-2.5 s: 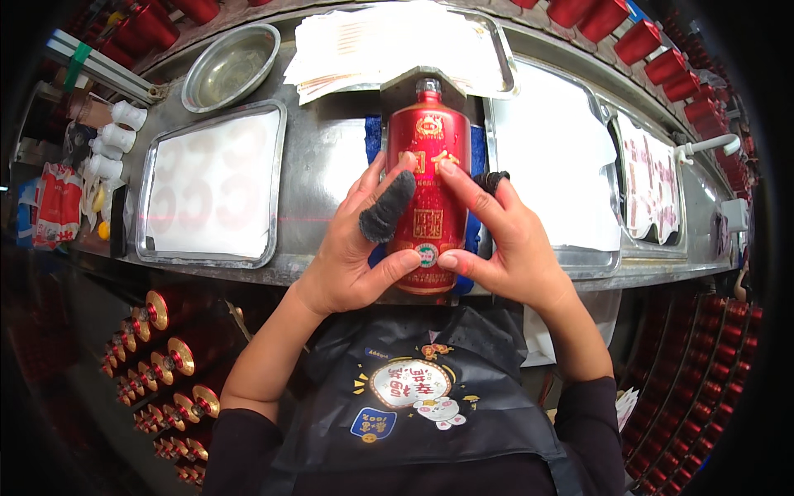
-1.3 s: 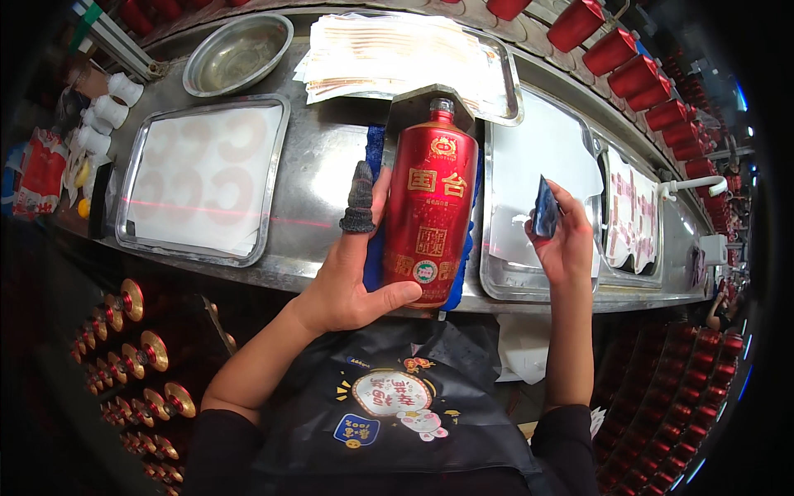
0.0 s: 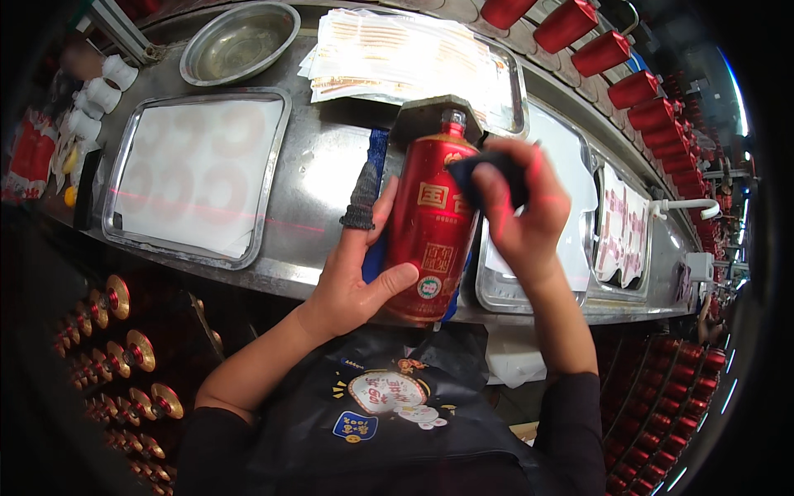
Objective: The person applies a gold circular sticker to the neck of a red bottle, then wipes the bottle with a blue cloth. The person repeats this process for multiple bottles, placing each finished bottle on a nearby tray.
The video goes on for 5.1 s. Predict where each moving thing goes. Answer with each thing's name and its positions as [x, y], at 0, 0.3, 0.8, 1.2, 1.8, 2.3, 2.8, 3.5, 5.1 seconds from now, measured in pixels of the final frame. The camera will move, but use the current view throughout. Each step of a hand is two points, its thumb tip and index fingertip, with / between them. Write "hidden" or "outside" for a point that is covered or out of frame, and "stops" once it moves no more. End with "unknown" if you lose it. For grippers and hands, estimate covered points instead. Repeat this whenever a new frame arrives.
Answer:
red bottle with gold lettering: [437, 223] [437, 216] [435, 211] [434, 215] [423, 208] [409, 200] [420, 208] [429, 205] [418, 205]
small blue squeegee: [486, 177] [521, 157] [378, 339] [432, 327] [422, 296] [473, 257] [487, 240] [413, 297] [490, 143]
left hand: [417, 270]/[386, 182] [399, 257]/[383, 183] [366, 251]/[356, 190] [395, 299]/[386, 197] [414, 310]/[398, 209] [403, 303]/[377, 217] [409, 286]/[395, 214] [422, 281]/[402, 206] [419, 300]/[384, 203]
right hand: [482, 177]/[492, 149] [497, 155]/[501, 139] [402, 365]/[398, 364] [448, 326]/[445, 318] [413, 294]/[438, 277] [469, 247]/[477, 250] [480, 230]/[493, 226] [417, 303]/[417, 288] [457, 168]/[467, 161]

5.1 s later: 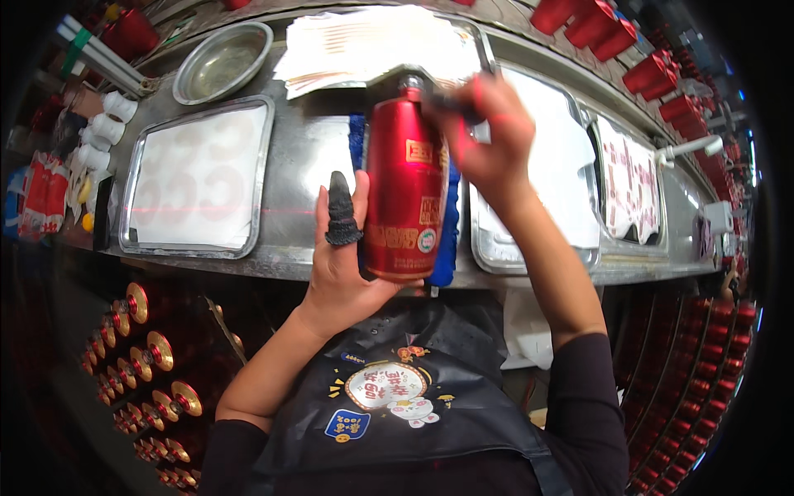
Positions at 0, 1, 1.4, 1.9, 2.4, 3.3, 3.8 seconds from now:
red bottle with gold lettering: [407, 184] [392, 183] [390, 179] [389, 181] [394, 163] outside outside
small blue squeegee: [457, 103] [400, 313] [451, 240] [478, 189] [425, 233] [341, 233] [330, 226]
left hand: [420, 280]/[370, 185] [409, 283]/[369, 186] [406, 283]/[373, 197] [293, 110]/[313, 118] [396, 63]/[374, 65] outside outside
right hand: [429, 135]/[435, 125] [414, 308]/[411, 312] [445, 239]/[455, 237] [462, 194]/[471, 187] [403, 247]/[424, 180] [299, 216]/[284, 234] [293, 204]/[291, 220]

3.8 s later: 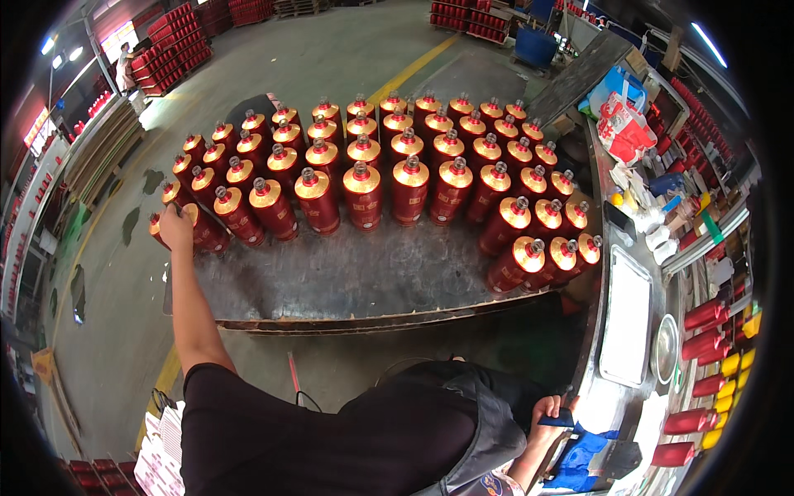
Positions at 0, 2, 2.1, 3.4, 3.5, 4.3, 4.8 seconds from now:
small blue squeegee: [557, 419] outside outside hidden hidden hidden hidden
plain red bottle: hidden [674, 369] [672, 368] [656, 396] [657, 395] [646, 405] [645, 403]
white translucent cover sheet: [627, 316] [627, 316] [627, 316] [627, 316] [627, 316] [633, 310] [643, 305]
left hand: [183, 207]/[176, 210] [697, 337]/[694, 347] [693, 333]/[690, 344] [619, 335]/[631, 333] [609, 337]/[623, 338] [621, 341]/[625, 339] [656, 315]/[669, 311]
right hand: [581, 398]/[575, 395] outside outside [641, 401]/[660, 398] [642, 402]/[661, 397] [625, 410]/[651, 410] [627, 421]/[647, 426]

